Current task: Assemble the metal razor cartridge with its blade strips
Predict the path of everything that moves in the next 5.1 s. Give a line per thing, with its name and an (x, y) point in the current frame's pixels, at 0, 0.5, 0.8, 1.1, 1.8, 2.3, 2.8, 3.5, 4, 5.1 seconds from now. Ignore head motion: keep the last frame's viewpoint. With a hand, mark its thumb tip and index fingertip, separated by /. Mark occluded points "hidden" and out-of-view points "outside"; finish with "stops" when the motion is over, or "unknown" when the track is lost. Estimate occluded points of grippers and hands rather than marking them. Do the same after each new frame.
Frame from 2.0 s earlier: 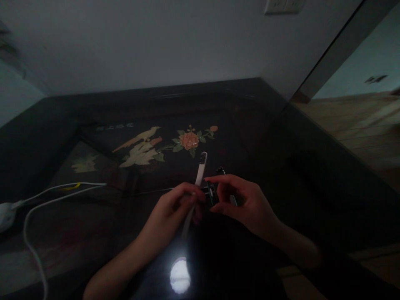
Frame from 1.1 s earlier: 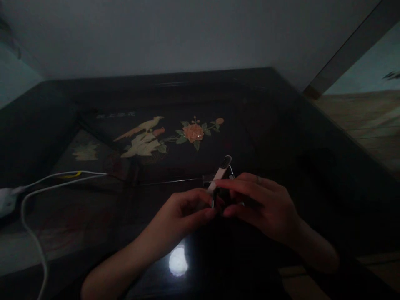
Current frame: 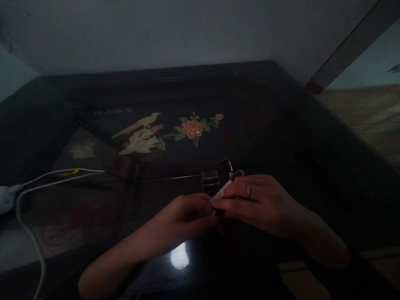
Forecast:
beige toothbrush: (214, 200) (211, 193) (213, 191) (209, 183) (236, 171) (230, 205) (241, 216) (246, 222) (248, 223) (239, 190)
razor blade cartridge: (216, 212) (218, 207) (217, 211) (208, 207) (205, 210) (209, 203) (214, 208) (215, 211) (216, 213) (205, 197)
left hand: (220, 220)/(220, 232) (223, 226)/(231, 202) (218, 232)/(228, 202) (208, 227)/(223, 200) (211, 236)/(218, 196) (218, 221)/(218, 194) (220, 222)/(226, 198) (219, 227)/(223, 199) (218, 230)/(223, 201) (212, 214)/(213, 185)
right hand: (222, 208)/(215, 206) (224, 204)/(218, 199) (223, 209)/(215, 203) (231, 184)/(225, 172) (245, 163)/(233, 165) (218, 205)/(208, 196) (219, 204)/(212, 202) (222, 205)/(213, 205) (223, 208)/(213, 207) (222, 192)/(218, 177)

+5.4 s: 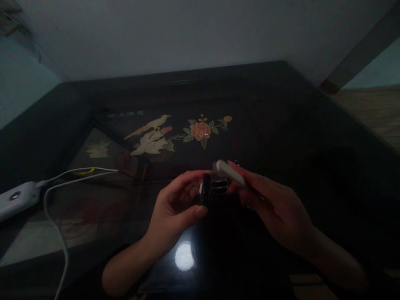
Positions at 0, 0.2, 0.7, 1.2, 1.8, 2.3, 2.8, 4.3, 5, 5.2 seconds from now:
beige toothbrush: (238, 178) (233, 186) (231, 195) (232, 188) (234, 189) (233, 200) (231, 199) (232, 197) (235, 187) (236, 186)
razor blade cartridge: (204, 190) (201, 192) (200, 183) (199, 188) (200, 188) (201, 183) (199, 184) (200, 190) (200, 185) (202, 187)
left hand: (212, 206)/(210, 174) (208, 205)/(205, 174) (205, 199)/(201, 169) (205, 201)/(205, 170) (207, 199)/(205, 170) (204, 201)/(203, 170) (205, 201)/(204, 171) (209, 207)/(206, 174) (206, 196)/(206, 168) (209, 201)/(209, 171)
right hand: (240, 191)/(222, 166) (240, 193)/(222, 171) (238, 201)/(216, 181) (240, 195)/(220, 178) (240, 194)/(220, 176) (238, 203)/(218, 188) (236, 203)/(216, 188) (237, 200)/(218, 186) (233, 191)/(220, 195) (232, 190)/(221, 189)

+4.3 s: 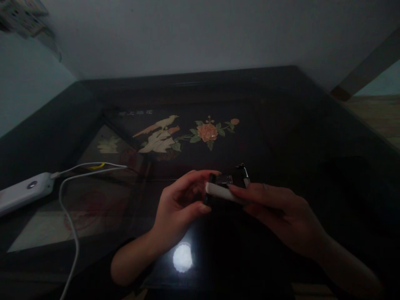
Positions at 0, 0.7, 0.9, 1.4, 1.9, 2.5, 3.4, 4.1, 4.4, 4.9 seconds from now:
beige toothbrush: (239, 198) (242, 189) (243, 188) (239, 194) (240, 190) (241, 194) (241, 206) (242, 201) (242, 207) (243, 191)
razor blade cartridge: (209, 189) (209, 184) (211, 186) (210, 179) (210, 181) (210, 181) (212, 185) (212, 184) (212, 186) (211, 190)
left hand: (218, 206)/(215, 174) (215, 195)/(215, 168) (218, 200)/(218, 171) (216, 194)/(215, 168) (216, 192)/(214, 167) (217, 196)/(213, 169) (219, 204)/(217, 174) stops
right hand: (243, 202)/(226, 186) (241, 193)/(227, 196) (239, 192)/(227, 190) (242, 199)/(222, 188) (242, 195)/(225, 187) (243, 197)/(225, 192) (241, 206)/(223, 200) (241, 201)/(226, 196) (240, 207)/(226, 203) (243, 196)/(229, 192)

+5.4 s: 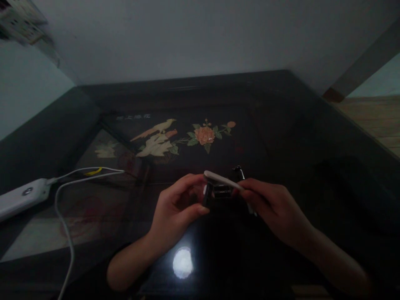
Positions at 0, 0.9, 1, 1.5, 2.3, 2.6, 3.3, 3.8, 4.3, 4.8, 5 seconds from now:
beige toothbrush: (239, 187) (239, 187) (236, 201) (237, 195) (241, 190) (237, 203) (237, 201) (242, 193) (244, 199) (240, 204) (240, 203)
razor blade cartridge: (207, 194) (206, 191) (205, 185) (205, 192) (210, 199) (208, 190) (209, 189) (205, 200) (204, 195) (207, 194) (207, 192)
left hand: (215, 206)/(212, 178) (214, 203)/(210, 175) (213, 201)/(209, 175) (213, 201)/(209, 175) (217, 212)/(211, 183) (214, 210)/(211, 180) (216, 212)/(212, 179) (212, 216)/(209, 179) (213, 214)/(209, 176) (215, 222)/(212, 182) (215, 217)/(211, 180)
right hand: (237, 192)/(231, 199) (237, 193)/(232, 198) (233, 203)/(229, 209) (234, 201)/(231, 207) (236, 196)/(231, 200) (233, 207)/(229, 210) (233, 204)/(230, 209) (238, 196)/(234, 204) (240, 201)/(234, 206) (237, 205)/(233, 208) (235, 204)/(231, 209)

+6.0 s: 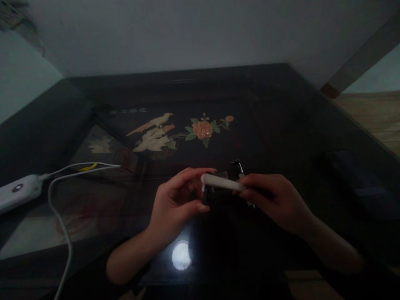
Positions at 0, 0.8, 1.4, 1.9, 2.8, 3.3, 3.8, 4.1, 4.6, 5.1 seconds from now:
beige toothbrush: (241, 187) (240, 186) (238, 190) (239, 189) (248, 162) (249, 166) (255, 170) (268, 176) (262, 185) (260, 187)
razor blade cartridge: (206, 192) (205, 190) (205, 180) (209, 185) (201, 174) (199, 176) (194, 177) (198, 178) (210, 190) (219, 196)
left hand: (215, 208)/(210, 172) (215, 205)/(208, 172) (212, 197)/(208, 169) (216, 205)/(211, 172) (200, 179)/(210, 167) (197, 173)/(208, 178) (188, 166)/(207, 182) (193, 168)/(210, 183) (202, 187)/(222, 194) (220, 214)/(227, 185)
right hand: (235, 190)/(232, 195) (235, 189)/(232, 195) (234, 194)/(229, 199) (235, 191)/(231, 196) (246, 174)/(239, 166) (245, 169)/(243, 166) (250, 169)/(248, 146) (261, 170)/(257, 148) (256, 179)/(254, 180) (253, 173)/(257, 176)

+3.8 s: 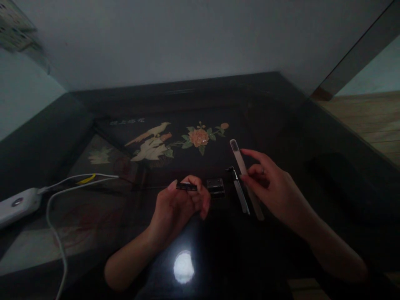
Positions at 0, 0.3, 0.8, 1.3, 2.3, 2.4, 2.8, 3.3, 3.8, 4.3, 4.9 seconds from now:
beige toothbrush: (246, 178) (261, 182) (256, 192) (254, 193) (249, 184) stops
razor blade cartridge: (186, 187) (189, 188) (200, 199) (210, 204) (220, 209) (219, 209) (220, 209) (219, 205) (216, 185) (216, 182) (217, 187)
left hand: (179, 176)/(199, 191) (184, 179)/(201, 192) (191, 197)/(213, 202) (209, 223)/(218, 193) (226, 217)/(223, 205) (226, 219)/(222, 205) (220, 203)/(222, 206) (214, 195)/(208, 207) (203, 184)/(206, 190) (212, 201)/(211, 174) (213, 205)/(214, 183)
right hand: (242, 176)/(240, 153) (255, 176)/(250, 154) (251, 185)/(249, 186) (247, 179)/(252, 182) (224, 213)/(220, 213) (224, 215)/(220, 214) (223, 218)/(223, 214) (225, 210)/(223, 207) (223, 186)/(221, 184) (221, 182)/(218, 180) (225, 187)/(220, 188)

